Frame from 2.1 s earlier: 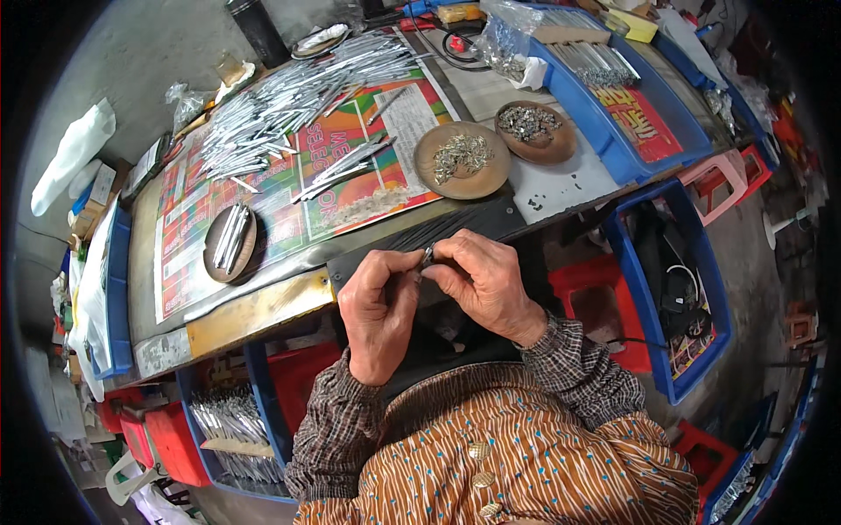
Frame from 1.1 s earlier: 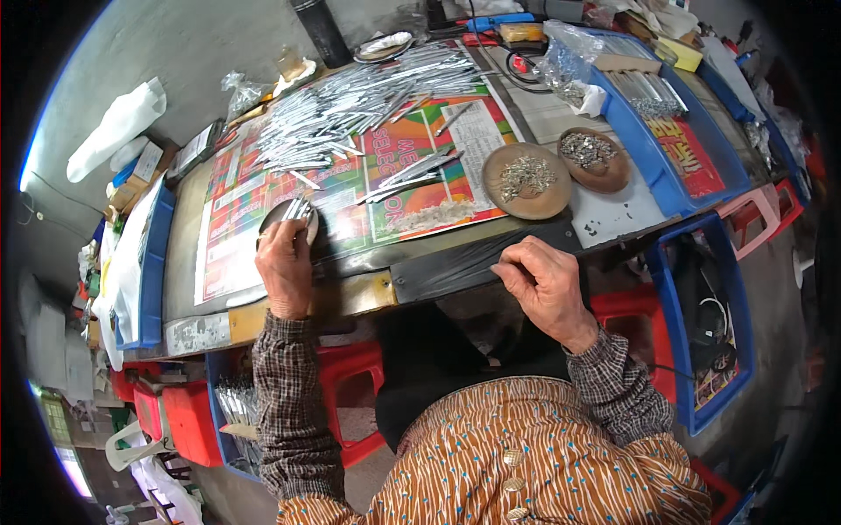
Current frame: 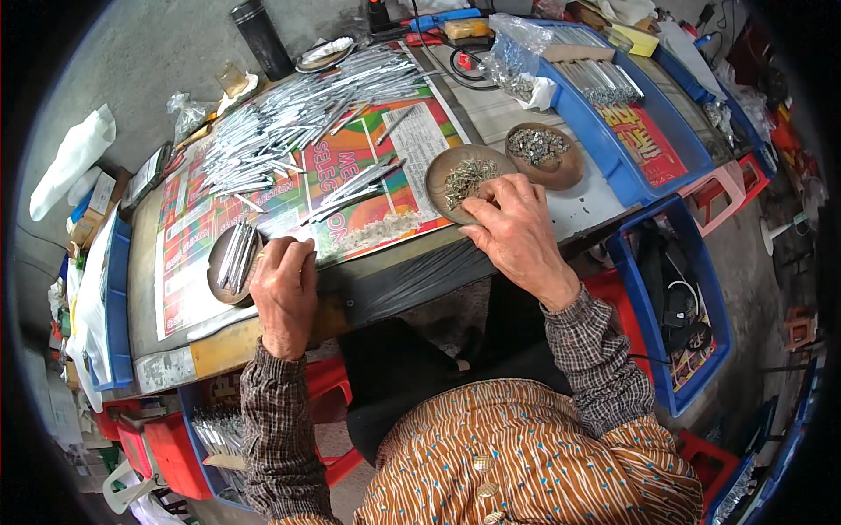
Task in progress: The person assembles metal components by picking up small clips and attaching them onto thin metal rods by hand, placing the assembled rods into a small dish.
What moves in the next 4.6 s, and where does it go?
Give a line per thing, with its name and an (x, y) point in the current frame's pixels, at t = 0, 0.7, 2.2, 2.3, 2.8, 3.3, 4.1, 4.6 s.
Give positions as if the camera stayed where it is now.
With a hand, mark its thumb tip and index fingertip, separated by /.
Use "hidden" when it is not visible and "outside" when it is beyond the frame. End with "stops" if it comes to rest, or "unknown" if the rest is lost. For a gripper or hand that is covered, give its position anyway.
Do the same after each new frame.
thin silver metal rod: hidden hidden (405, 263) (409, 275) (424, 292) (426, 293) (439, 289) (461, 268)
left hand: (304, 254)/(306, 243) (345, 219)/(344, 212) (400, 281)/(401, 255) (405, 291)/(407, 267) (416, 309)/(421, 284) (421, 314)/(421, 287) (432, 313)/(432, 286) (439, 289)/(450, 270)
right hand: (469, 234)/(466, 203) (473, 233)/(475, 207) (465, 258)/(463, 248) (451, 275)/(447, 265) (440, 293)/(438, 276) (441, 290)/(442, 276) (445, 286)/(440, 264) (483, 263)/(484, 248)

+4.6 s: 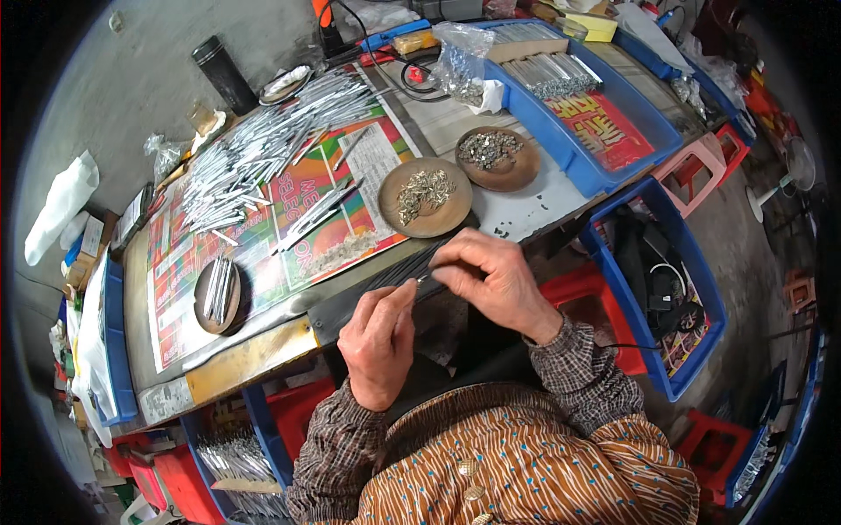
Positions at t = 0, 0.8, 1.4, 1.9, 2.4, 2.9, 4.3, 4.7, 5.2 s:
thin silver metal rod: (418, 281) (395, 277) (394, 294) (399, 308) (402, 307) (404, 310) (398, 309) (392, 310) (392, 303)
left hand: (401, 304)/(407, 284) (379, 299)/(383, 282) (385, 310)/(386, 296) (394, 323)/(393, 309) (395, 324)/(396, 308) (390, 324)/(393, 312) (391, 324)/(392, 309) (383, 327)/(385, 311) (387, 319)/(388, 312)
right hand: (440, 274)/(439, 259) (483, 192)/(494, 170) (459, 242)/(459, 232) (406, 315)/(407, 302) (407, 314)/(411, 298) (416, 309)/(423, 289) (388, 323)/(390, 271) (405, 291)/(417, 241) (388, 308)/(402, 301)

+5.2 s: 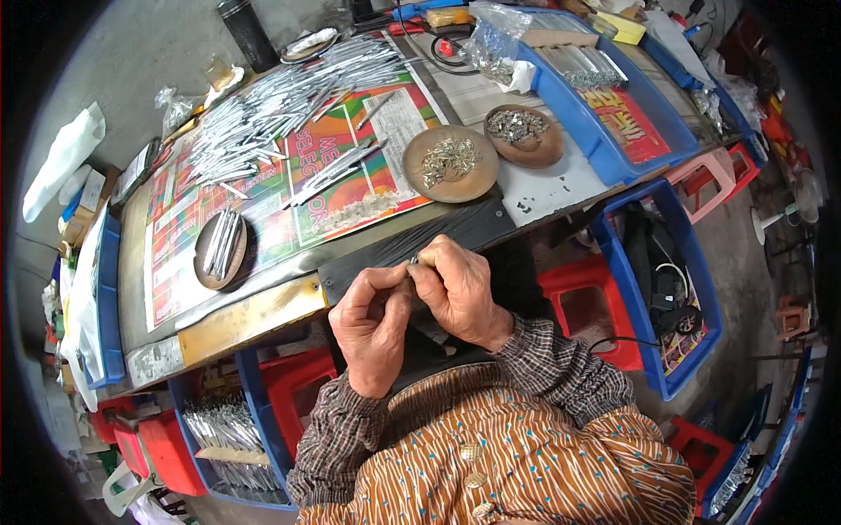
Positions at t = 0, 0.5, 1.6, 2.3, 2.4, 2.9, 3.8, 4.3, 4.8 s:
thin silver metal rod: (410, 266) (354, 278) (415, 264) (237, 231) (230, 228) (228, 220) hidden hidden hidden
small metal clip: (414, 261) (357, 275) (420, 260) hidden hidden hidden hidden hidden hidden
left hand: (402, 284)/(404, 275) (339, 304)/(349, 280) (401, 285)/(406, 270) (254, 254)/(255, 245) (224, 249)/(224, 240) (224, 238)/(226, 225) (266, 236)/(267, 224) (320, 202)/(322, 196) (358, 163)/(359, 155)
right hand: (406, 272)/(421, 266) (441, 230)/(457, 228) (417, 273)/(430, 261) (425, 259)/(438, 253) (423, 259)/(436, 253) (424, 257)/(438, 249) (448, 213)/(446, 184) (448, 214)/(449, 192) (450, 215)/(449, 177)

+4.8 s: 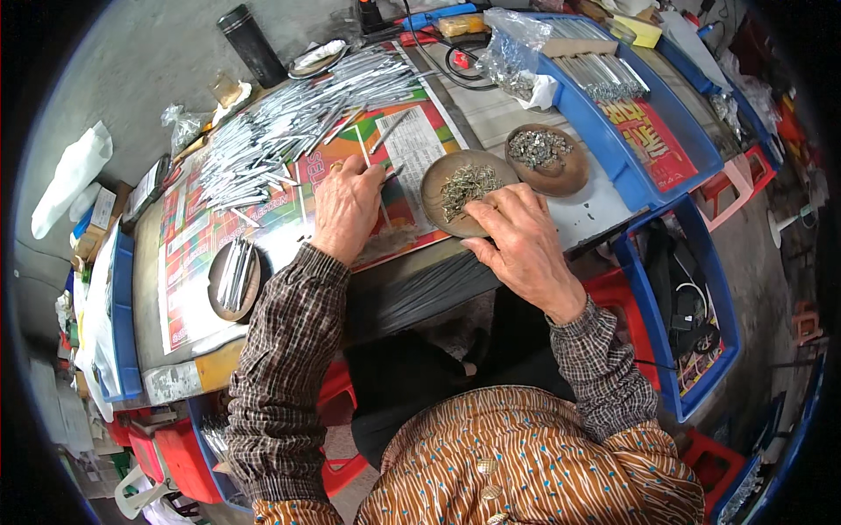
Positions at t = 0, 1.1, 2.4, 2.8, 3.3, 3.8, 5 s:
thin silver metal rod: hidden (392, 170) (446, 296) (446, 295) (445, 291) (450, 293) (428, 274)
left hand: (375, 186)/(375, 178) (380, 185)/(379, 176) (440, 313)/(444, 290) (441, 312)/(445, 290) (436, 314)/(435, 295) (443, 316)/(438, 288) (410, 294)/(416, 281)
right hand: (472, 244)/(470, 205) (475, 238)/(478, 229) (458, 292)/(461, 283) (456, 294)/(463, 287) (450, 291)/(454, 290) (451, 293)/(445, 285) (525, 195)/(531, 170)

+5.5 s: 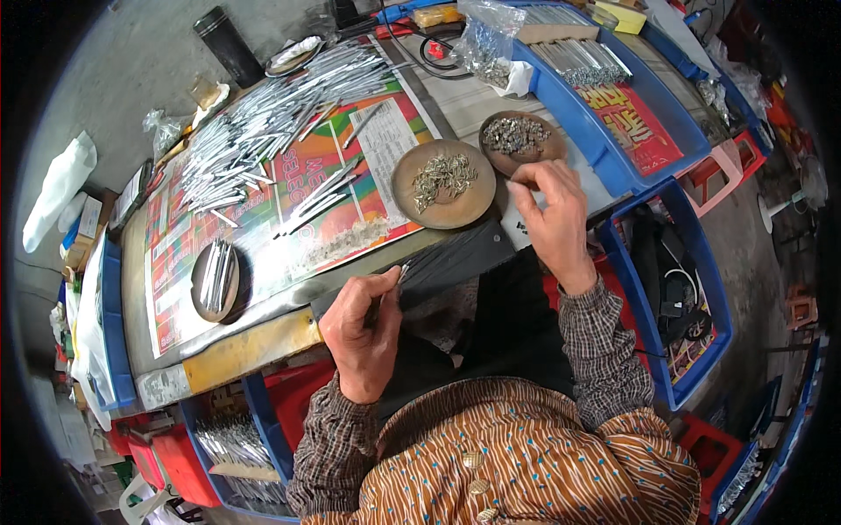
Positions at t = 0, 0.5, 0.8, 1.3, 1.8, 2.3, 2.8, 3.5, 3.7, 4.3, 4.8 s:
thin silver metal rod: (402, 274) (404, 289) (410, 296) (412, 300) (413, 305) (403, 300) (401, 297) (400, 296) (394, 303) (396, 297) (380, 283)
small metal clip: hidden hidden (413, 292) (415, 294) (420, 298) (406, 293) (405, 290) (402, 292) (396, 298) (400, 294) (383, 282)
left hand: (385, 290)/(389, 279) (397, 308)/(400, 290) (403, 310)/(403, 295) (407, 315)/(407, 300) (395, 315)/(401, 304) (394, 314)/(395, 301) (397, 314)/(398, 299) (395, 322)/(396, 302) (390, 323)/(389, 305) (378, 315)/(382, 304) (364, 312)/(376, 289)
right hand: (510, 190)/(519, 178) (433, 291)/(431, 280) (420, 304)/(420, 293) (417, 305)/(424, 290) (426, 306)/(439, 281) (412, 307)/(418, 293) (403, 305)/(412, 286) (396, 303)/(405, 242) (393, 314)/(412, 289) (408, 283)/(428, 281) (429, 262)/(445, 259)

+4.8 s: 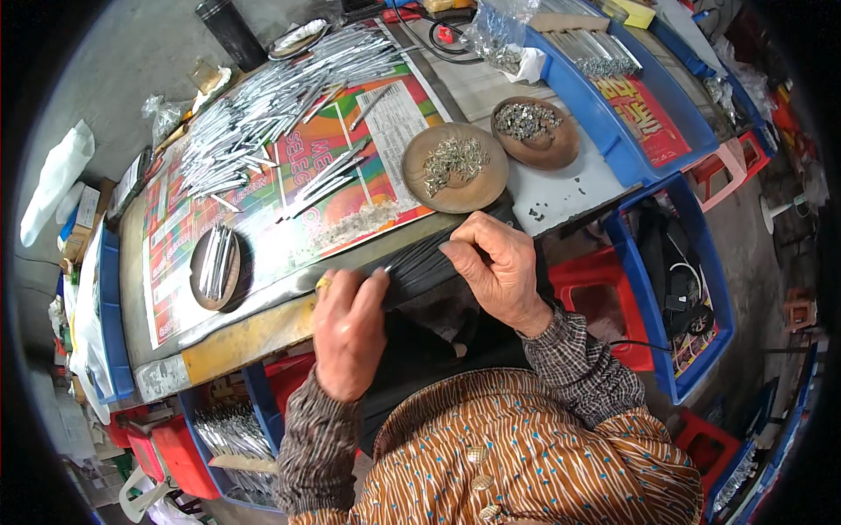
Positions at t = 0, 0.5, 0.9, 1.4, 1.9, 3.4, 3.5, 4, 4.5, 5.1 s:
thin silver metal rod: (386, 269) (418, 254) (417, 279) (352, 283) (227, 240) hidden hidden hidden hidden hidden
small metal clip: (389, 268) (421, 251) (422, 275) (355, 279) hidden hidden hidden hidden hidden hidden
left hand: (369, 299)/(382, 275) (402, 270)/(405, 259) (405, 300)/(409, 284) (339, 298)/(339, 294) (222, 257)/(219, 254) (306, 251)/(305, 243) (306, 250)/(306, 238) (327, 237)/(327, 229) (332, 186)/(332, 176) (341, 165)/(339, 162)
right hand: (439, 247)/(455, 244) (437, 270)/(449, 257) (415, 292)/(430, 280) (408, 294)/(425, 288) (426, 277)/(444, 272) (460, 215)/(470, 172) (460, 214)/(469, 172) (456, 218)/(461, 188) (457, 220)/(458, 201) (465, 216)/(465, 207)

